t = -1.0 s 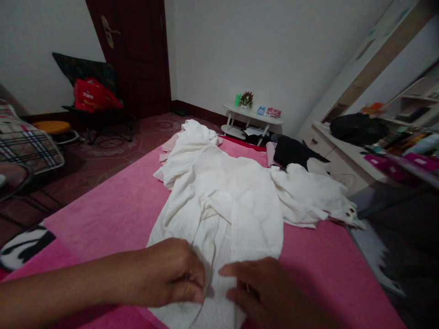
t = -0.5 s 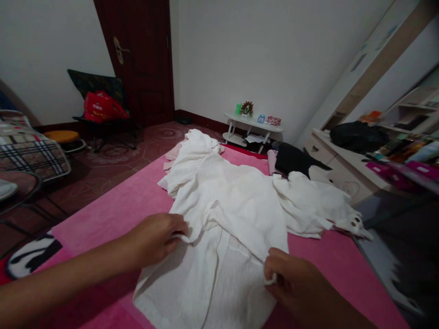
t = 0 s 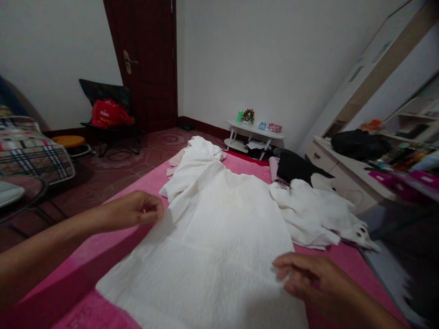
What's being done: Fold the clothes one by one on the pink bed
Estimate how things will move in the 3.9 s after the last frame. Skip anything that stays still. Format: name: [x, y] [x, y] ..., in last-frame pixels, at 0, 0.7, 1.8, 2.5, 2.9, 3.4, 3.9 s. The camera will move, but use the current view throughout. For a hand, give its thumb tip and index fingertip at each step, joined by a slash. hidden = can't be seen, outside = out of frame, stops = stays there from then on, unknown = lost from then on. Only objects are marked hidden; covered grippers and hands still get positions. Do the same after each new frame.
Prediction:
white blouse with pearl buttons: [219, 238] [214, 231] [212, 241] [243, 240] [242, 238] [236, 235] [238, 237]
left hand: [162, 208]/[161, 211] [167, 169]/[161, 169] [154, 243]/[155, 227] [213, 276]/[215, 273] [238, 231]/[244, 229] [231, 222]/[239, 207] [236, 227]/[243, 212]
right hand: [277, 268]/[267, 257] [239, 218]/[235, 211] [217, 211]/[215, 197] [268, 187]/[265, 186] [271, 197]/[259, 194] [247, 183]/[245, 178] [237, 182]/[238, 172]

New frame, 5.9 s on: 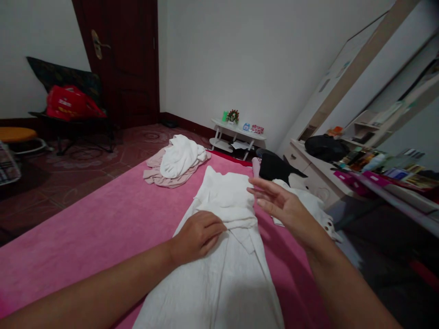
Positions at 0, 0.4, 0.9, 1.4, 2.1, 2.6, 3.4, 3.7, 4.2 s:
white blouse with pearl buttons: [223, 249] [216, 259] [211, 255] [210, 244] [208, 243] [204, 251] [207, 255] [208, 247] [215, 244]
left hand: [217, 233]/[228, 230] [215, 228]/[225, 212] [208, 185]/[223, 186] [195, 201]/[205, 205] [208, 215]/[203, 218] [197, 219]/[208, 209] [199, 232]/[209, 231] [196, 236]/[206, 235] [203, 201]/[206, 192]
right hand: [256, 201]/[251, 185] [271, 310]/[264, 265] [240, 315]/[236, 260] [244, 222]/[237, 214] [225, 196]/[223, 188] [223, 200]/[221, 191] [217, 232]/[210, 214] [212, 211]/[210, 211] [295, 237]/[297, 224]

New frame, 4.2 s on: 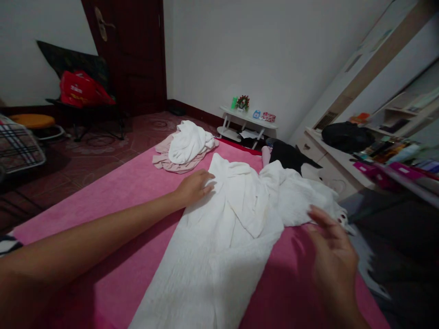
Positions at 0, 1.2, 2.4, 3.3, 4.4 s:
white blouse with pearl buttons: [223, 228] [221, 223] [219, 225] [205, 234] [201, 226]
left hand: [212, 187]/[214, 179] [204, 163]/[202, 161] [220, 190]/[222, 182] [209, 189]/[221, 175] [196, 160]/[201, 159]
right hand: [308, 226]/[311, 213] [129, 317]/[136, 303] [296, 210]/[313, 203] [228, 281]/[212, 265] [198, 326]/[201, 321]

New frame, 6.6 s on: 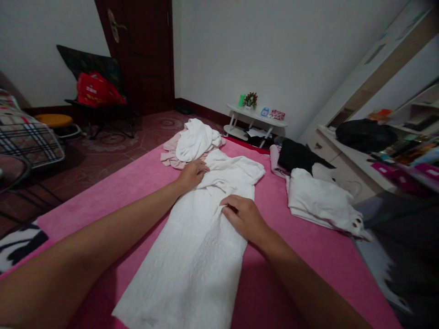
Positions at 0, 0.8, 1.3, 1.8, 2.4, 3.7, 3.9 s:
white blouse with pearl buttons: [204, 228] [205, 212] [232, 195] [228, 199] [222, 204] [235, 193] [234, 194]
left hand: [203, 171]/[210, 171] [189, 199]/[207, 191] [203, 187]/[195, 193] [203, 184]/[202, 185] [210, 180]/[207, 171] [212, 243]/[216, 248] [209, 206]/[210, 207]
right hand: [223, 211]/[216, 209] [227, 243]/[213, 228] unknown

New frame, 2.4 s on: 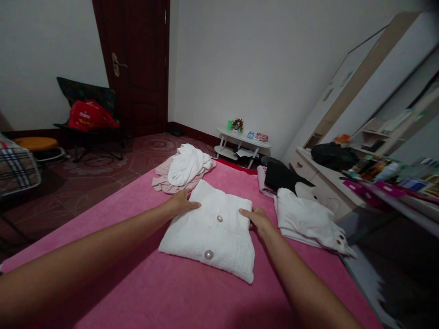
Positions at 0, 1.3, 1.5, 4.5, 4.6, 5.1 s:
white blouse with pearl buttons: [214, 230] [225, 217] [224, 221] [302, 205] [303, 208] [309, 205]
left hand: [202, 206]/[198, 196] [204, 276]/[208, 280] [201, 233]/[202, 235] [241, 272]/[253, 267] stops
right hand: [240, 209]/[243, 209] [227, 260]/[225, 263] [246, 234]/[246, 244] [289, 204]/[293, 194] [301, 203]/[301, 194] [271, 199]/[268, 194]

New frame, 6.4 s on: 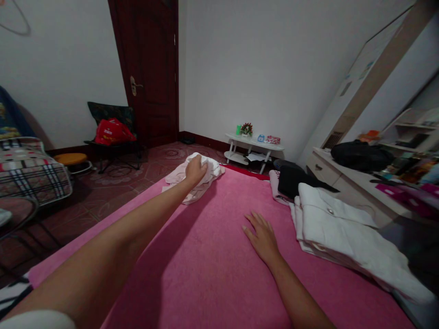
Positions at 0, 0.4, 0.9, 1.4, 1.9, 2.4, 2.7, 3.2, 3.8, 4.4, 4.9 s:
soft white top: [204, 169] [239, 236] [235, 237] [248, 231] [245, 233] [253, 234] [249, 231] [252, 243] [236, 236] [217, 206] [223, 209]
left hand: [207, 164]/[204, 163] [235, 199]/[230, 203] [225, 215]/[228, 201] [225, 208]/[227, 196] [229, 203]/[227, 194] [238, 203]/[239, 201] [244, 226]/[247, 227] [220, 218]/[218, 210] [272, 328]/[264, 286] [194, 180]/[194, 179] [206, 201]/[213, 199]
right hand: [246, 226]/[245, 216] [286, 217]/[277, 213] [246, 231]/[248, 213] [281, 218]/[273, 218] [269, 219]/[267, 212] [283, 205]/[280, 196] [299, 201]/[298, 191] [340, 204]/[342, 197] [269, 217]/[269, 209] [274, 214]/[276, 210] [254, 232]/[251, 221]

